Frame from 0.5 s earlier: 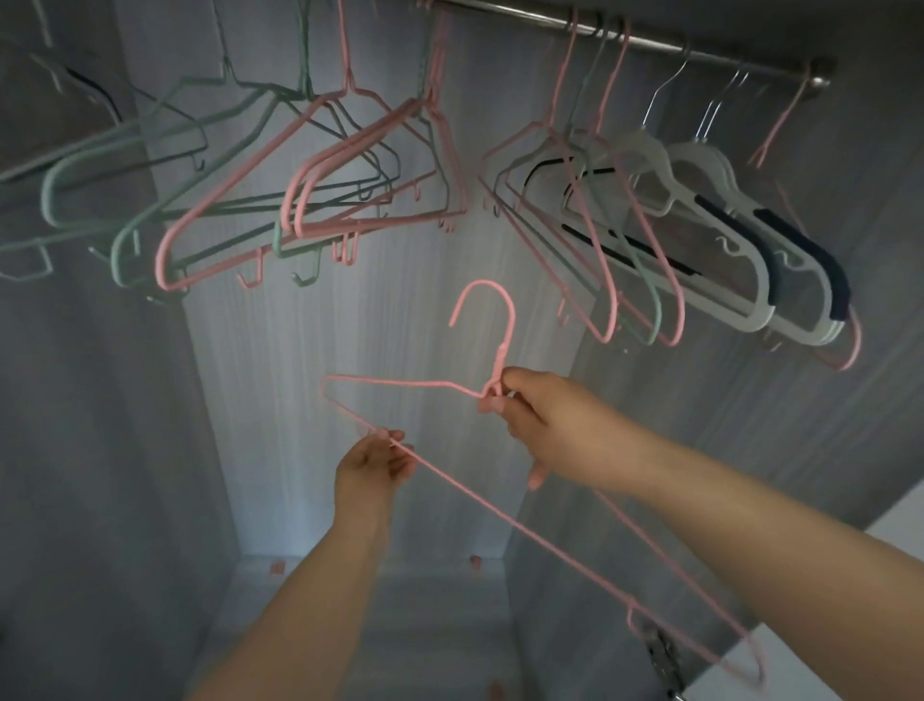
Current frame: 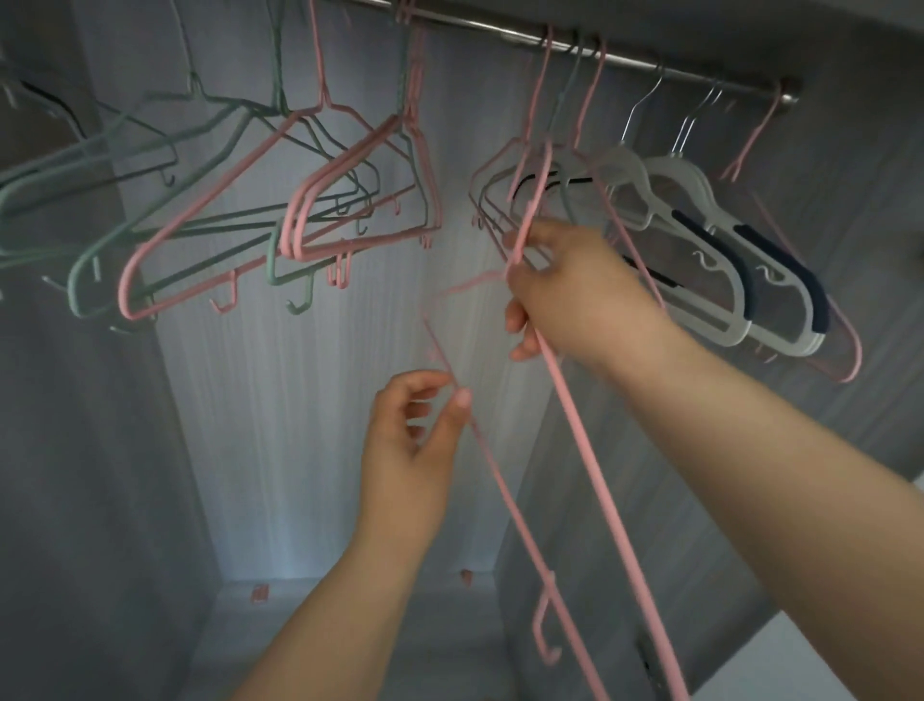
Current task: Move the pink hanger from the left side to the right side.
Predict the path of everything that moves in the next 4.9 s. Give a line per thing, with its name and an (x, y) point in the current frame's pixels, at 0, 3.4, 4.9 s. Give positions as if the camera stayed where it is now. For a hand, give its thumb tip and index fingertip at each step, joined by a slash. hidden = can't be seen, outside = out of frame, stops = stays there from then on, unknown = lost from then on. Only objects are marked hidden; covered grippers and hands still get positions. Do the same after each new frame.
pink wire hanger: (541, 419) (470, 230) (470, 230)
pink wire hanger: (361, 195) (343, 223) (457, 520)
pink wire hanger: (375, 188) (334, 176) (408, 219)
green wire hanger: (346, 210) (351, 170) (326, 208)
left hand: (466, 386)/(455, 381) (237, 172)/(281, 150) (353, 165)/(334, 23)
right hand: (514, 266)/(493, 237) (429, 203)/(431, 195) (354, 346)/(334, 396)

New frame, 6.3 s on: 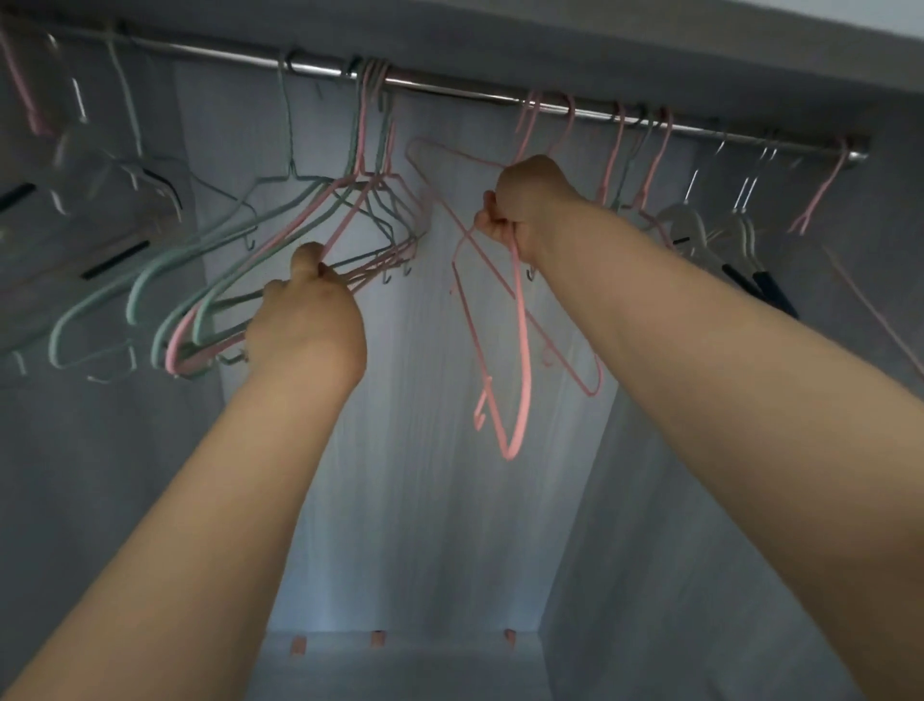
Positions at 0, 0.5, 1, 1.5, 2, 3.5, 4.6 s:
pink wire hanger: (498, 311) (490, 278) (484, 250) (503, 272) (492, 288) stops
pink wire hanger: (354, 246) (419, 251) (419, 251) (419, 251) (366, 246) (351, 305) (406, 570)
green wire hanger: (310, 260) (406, 263) (406, 263) (406, 263) hidden (293, 256) (360, 305)
pink wire hanger: (282, 267) (393, 270) (393, 270) (393, 270) (393, 270) (267, 263) (316, 356)
left hand: (322, 324)/(310, 261) (569, 328)/(497, 252) (503, 329)/(497, 275) (569, 377)/(521, 312) (316, 293)/(305, 214) (273, 284)/(324, 261) (107, 592)/(135, 553)

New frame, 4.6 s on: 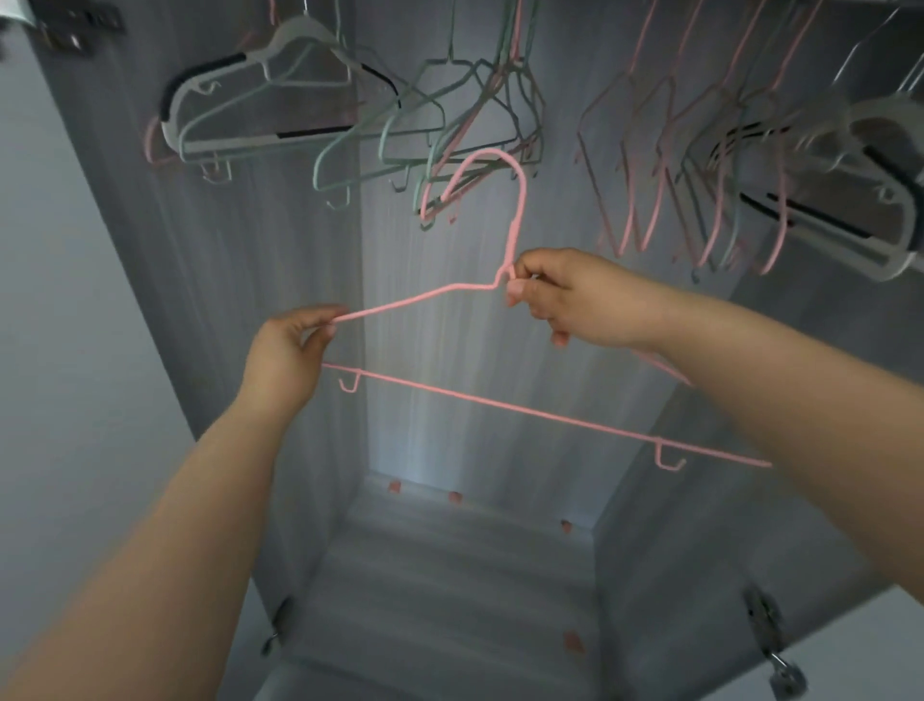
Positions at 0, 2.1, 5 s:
pink wire hanger: (505, 354) (535, 322) (549, 108)
left hand: (330, 326)/(342, 312) (530, 370)/(557, 329) (550, 188)/(559, 143)
right hand: (506, 283)/(506, 303) (540, 251)/(536, 193) (560, 76)/(580, 87)

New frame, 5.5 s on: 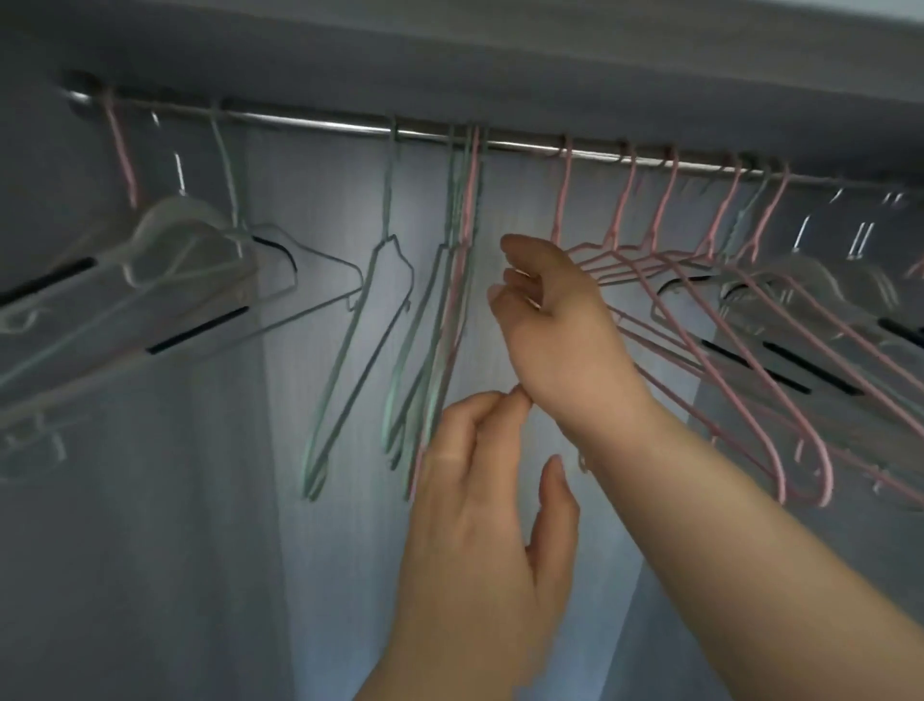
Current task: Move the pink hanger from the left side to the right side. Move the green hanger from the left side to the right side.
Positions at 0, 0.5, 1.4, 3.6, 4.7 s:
green wire hanger: (450, 340) (480, 293) (257, 297) (477, 367) outside
pink wire hanger: (445, 354) (460, 285) (257, 287) (288, 334) (288, 334)
green wire hanger: hidden (442, 285) (230, 279) (185, 342) (185, 342)
green wire hanger: hidden (436, 288) (219, 279) (157, 341) (157, 341)
green wire hanger: (354, 354) (354, 354) (196, 281) (113, 354) (113, 354)
left hand: (565, 461)/(548, 383) (432, 348)/(420, 273) (246, 385)/(230, 310) (471, 441)/(453, 387) outside
right hand: (497, 278)/(493, 225) (422, 333)/(417, 307) (265, 318)/(229, 313) (464, 318)/(459, 316) (551, 564)/(528, 560)

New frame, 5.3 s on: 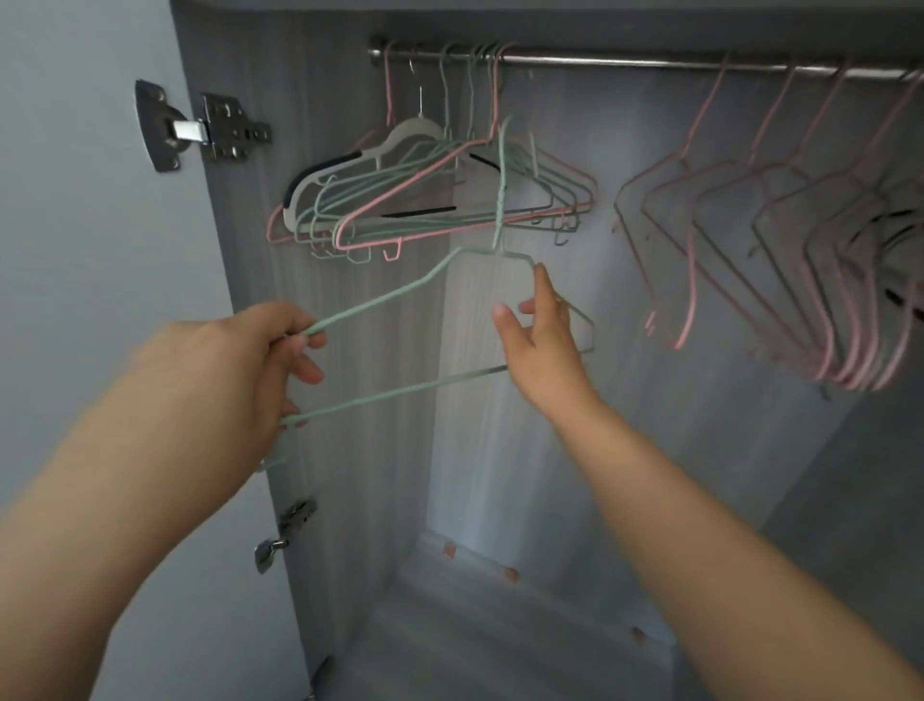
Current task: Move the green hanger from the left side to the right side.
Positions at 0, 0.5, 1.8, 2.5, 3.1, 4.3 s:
green wire hanger: (455, 325) (507, 246) (612, 250) (630, 235) stops
pink wire hanger: (462, 195) (462, 195) (462, 195) (482, 201) (536, 194) (576, 214)
left hand: (300, 327)/(333, 322) (446, 273)/(461, 248) (531, 277)/(524, 212) (460, 246)/(466, 218) (510, 239)/(513, 188) (441, 246)/(448, 218)
right hand: (493, 305)/(534, 266) (527, 180)/(516, 196) (579, 147)/(630, 106) (489, 194)/(488, 209) (540, 170)/(541, 187) (475, 193)/(478, 185)

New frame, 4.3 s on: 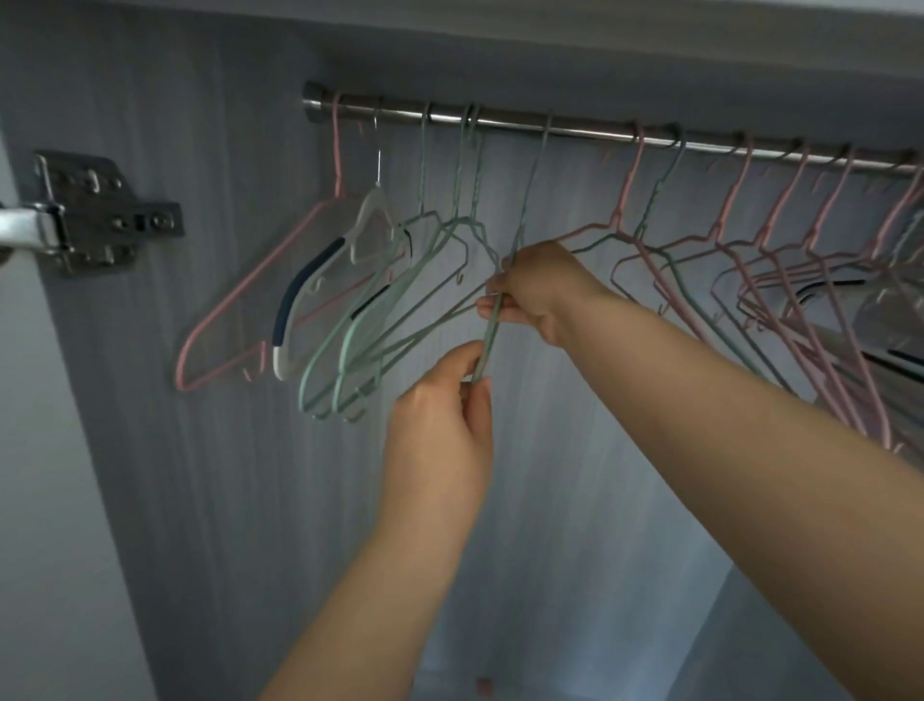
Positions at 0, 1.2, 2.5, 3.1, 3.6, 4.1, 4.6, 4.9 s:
green wire hanger: (498, 311) (582, 324) stops
green wire hanger: (419, 304) (384, 297) (381, 426) (485, 513) (573, 598) (507, 547) (488, 449) (497, 340)
left hand: (484, 374)/(483, 331) (328, 347)/(334, 321) (298, 266)/(323, 237) (213, 525)/(225, 479) (450, 576)/(362, 526) outside/(528, 643) (547, 653)/(537, 556) (534, 426)/(553, 404)
right hand: (489, 287)/(483, 275) (393, 261)/(377, 258) (466, 431)/(485, 400) (483, 444)/(504, 432) (505, 495)/(473, 484) (496, 403)/(481, 396) (486, 369)/(487, 314) (504, 287)/(502, 257)

